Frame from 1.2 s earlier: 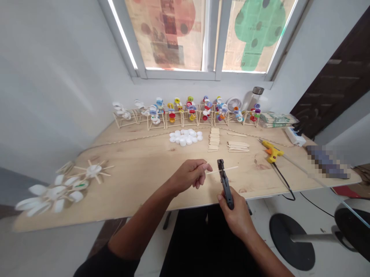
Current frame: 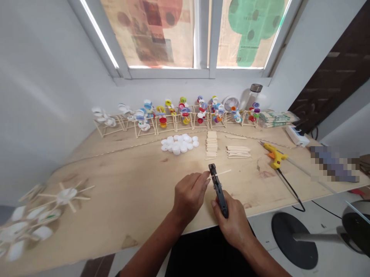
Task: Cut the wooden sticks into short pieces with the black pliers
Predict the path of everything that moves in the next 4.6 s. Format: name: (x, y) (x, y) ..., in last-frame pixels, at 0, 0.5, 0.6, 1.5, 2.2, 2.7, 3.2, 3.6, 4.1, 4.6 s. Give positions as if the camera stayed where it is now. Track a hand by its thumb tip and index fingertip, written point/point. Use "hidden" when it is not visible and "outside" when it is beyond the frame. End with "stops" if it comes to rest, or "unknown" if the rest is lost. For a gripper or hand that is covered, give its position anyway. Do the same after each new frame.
left hand: (206, 182)/(210, 175) (206, 178)/(209, 171) (206, 179)/(209, 171) (210, 181)/(211, 178) (210, 179)/(211, 178) (213, 183)/(213, 180) (209, 188)/(208, 186) (207, 185)/(207, 181) (207, 186)/(204, 185) (210, 184)/(206, 184)
right hand: (215, 202)/(216, 206) (214, 200)/(215, 204) (214, 200)/(215, 204) (217, 208)/(216, 204) (218, 211)/(216, 205) (219, 210)/(217, 205) (219, 216)/(216, 210) stops

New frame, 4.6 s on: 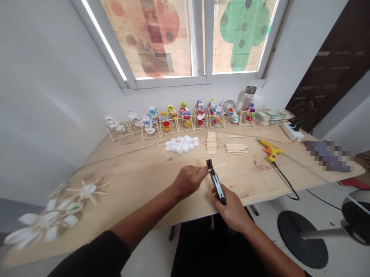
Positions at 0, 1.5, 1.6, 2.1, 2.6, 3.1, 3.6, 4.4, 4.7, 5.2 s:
thin wooden stick: (216, 168) (217, 169) (217, 169) (216, 168) (215, 168) (215, 167) (213, 167) (211, 165) (212, 166) (198, 169)
left hand: (208, 174)/(204, 175) (210, 173)/(211, 183) (210, 172)/(211, 183) (209, 173)/(210, 183) (208, 171)/(210, 182) (207, 170)/(209, 181) (206, 170)/(207, 181) (201, 170)/(204, 171) (202, 172)/(204, 169) (198, 173)/(200, 170)
right hand: (216, 199)/(212, 195) (217, 202)/(214, 196) (217, 201)/(214, 196) (216, 199)/(213, 195) (216, 198)/(213, 195) (214, 196)/(212, 195) (214, 196)/(212, 196) (211, 191)/(212, 195) stops

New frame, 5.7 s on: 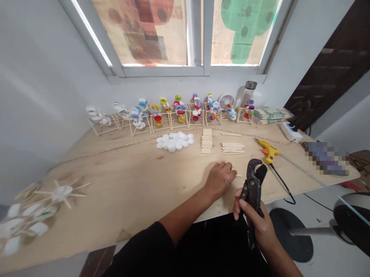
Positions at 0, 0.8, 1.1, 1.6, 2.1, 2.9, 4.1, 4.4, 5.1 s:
thin wooden stick: (238, 175) (228, 167) hidden hidden hidden hidden hidden hidden hidden
thin wooden stick: hidden hidden hidden hidden hidden hidden (229, 192) (233, 205) (237, 206)
left hand: (234, 177)/(232, 177) (221, 169)/(221, 171) (204, 153)/(204, 155) (206, 149)/(206, 149) (207, 157)/(205, 159) (228, 157)/(227, 157) (229, 201)/(222, 206) (230, 207)/(230, 216) (215, 157)/(214, 159)
right hand: (241, 200)/(236, 197) (247, 201)/(240, 198) (244, 200)/(238, 198) (244, 200)/(237, 198) (243, 201)/(237, 199) (245, 202)/(238, 199) (243, 195)/(239, 186) (239, 195)/(238, 194) (244, 195)/(241, 195)

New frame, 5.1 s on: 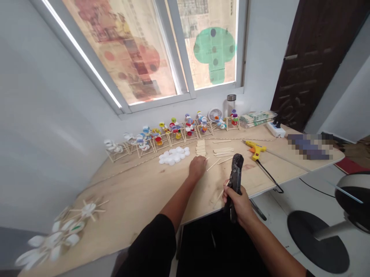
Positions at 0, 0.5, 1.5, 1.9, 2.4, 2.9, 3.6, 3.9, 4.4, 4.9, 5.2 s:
black pliers: (234, 182) (234, 181) (231, 178) (226, 174) (224, 176) (224, 176) (225, 177) (225, 177) (221, 185) (212, 195) (208, 193)
thin wooden stick: (220, 195) (220, 192) (215, 190) (211, 188) (210, 188) (211, 189) (211, 189) (211, 190) (197, 184) (194, 181) (195, 179)
left hand: (206, 161)/(207, 164) (209, 168)/(209, 168) (206, 183)/(210, 191) (209, 190)/(213, 202) (208, 190)/(211, 204) (209, 192)/(212, 199) (210, 193)/(211, 200) (211, 194)/(210, 202) (199, 190)/(197, 195) (190, 186)/(189, 193) (189, 185)/(188, 192)
right hand: (224, 185)/(224, 186) (222, 184)/(223, 186) (219, 182)/(222, 181) (214, 180)/(217, 180) (211, 185)/(213, 180) (211, 186)/(213, 181) (212, 185)/(213, 182) (212, 185)/(214, 182) (211, 195)/(213, 191) (206, 211)/(206, 206) (202, 208)/(202, 204)

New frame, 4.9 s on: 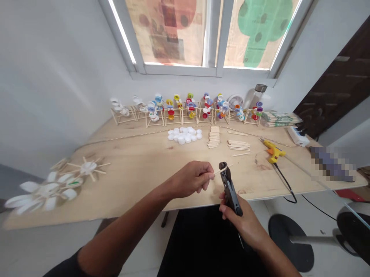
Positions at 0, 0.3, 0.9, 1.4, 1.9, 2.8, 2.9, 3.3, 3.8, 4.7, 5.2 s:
black pliers: (230, 190) (226, 186) (224, 185) (222, 184) (220, 180) (218, 173) (218, 173) (221, 173) (221, 175) (220, 180) (219, 178)
thin wooden stick: (219, 172) (220, 170) (219, 168) (219, 167) (219, 163) (218, 157) (217, 160) (217, 160) (221, 161) stops
short wooden stick piece: hidden hidden hidden hidden hidden (209, 156) (207, 154) (198, 153) hidden hidden hidden
left hand: (214, 176)/(211, 183) (213, 175)/(209, 182) (212, 174)/(209, 180) (211, 174)/(207, 178) (210, 166)/(206, 172) (206, 158)/(205, 161) (203, 156)/(203, 159) (205, 156)/(205, 159) (211, 164)/(212, 165) (213, 168)/(214, 168) (212, 164)/(211, 169)
right hand: (222, 206)/(221, 199) (219, 201)/(217, 196) (217, 198)/(216, 196) (216, 197)/(215, 197) (215, 190)/(215, 195) (212, 182)/(214, 186) (213, 182)/(214, 187) (215, 183)/(215, 187) (216, 185)/(215, 187) (218, 190)/(217, 187) (217, 188)/(217, 188)

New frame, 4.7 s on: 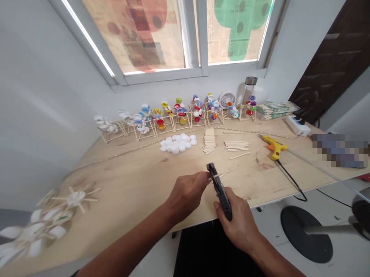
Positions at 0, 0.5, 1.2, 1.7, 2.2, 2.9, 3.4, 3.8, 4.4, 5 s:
black pliers: (220, 192) (218, 190) (217, 182) (218, 190) (217, 191) (218, 190) (218, 184) (218, 189) (222, 196) (222, 198)
thin wooden stick: (219, 175) (217, 174) (216, 166) (217, 174) (217, 175) (218, 174) (217, 168) (217, 172) (220, 175) (220, 180)
left hand: (209, 182)/(210, 181) (207, 178)/(207, 184) (206, 172)/(207, 169) (206, 181)/(208, 178) (206, 182)/(209, 179) (208, 179)/(207, 185) (207, 174)/(209, 172) (206, 180)/(209, 177) (207, 185)/(208, 184) (208, 185)/(209, 193)
right hand: (218, 204)/(218, 201) (217, 201)/(218, 202) (214, 194)/(216, 197) (217, 204)/(217, 202) (217, 207)/(218, 205) (219, 203)/(220, 202) (217, 196)/(219, 198) (216, 202)/(216, 200) (217, 215)/(215, 211) (220, 212)/(222, 210)

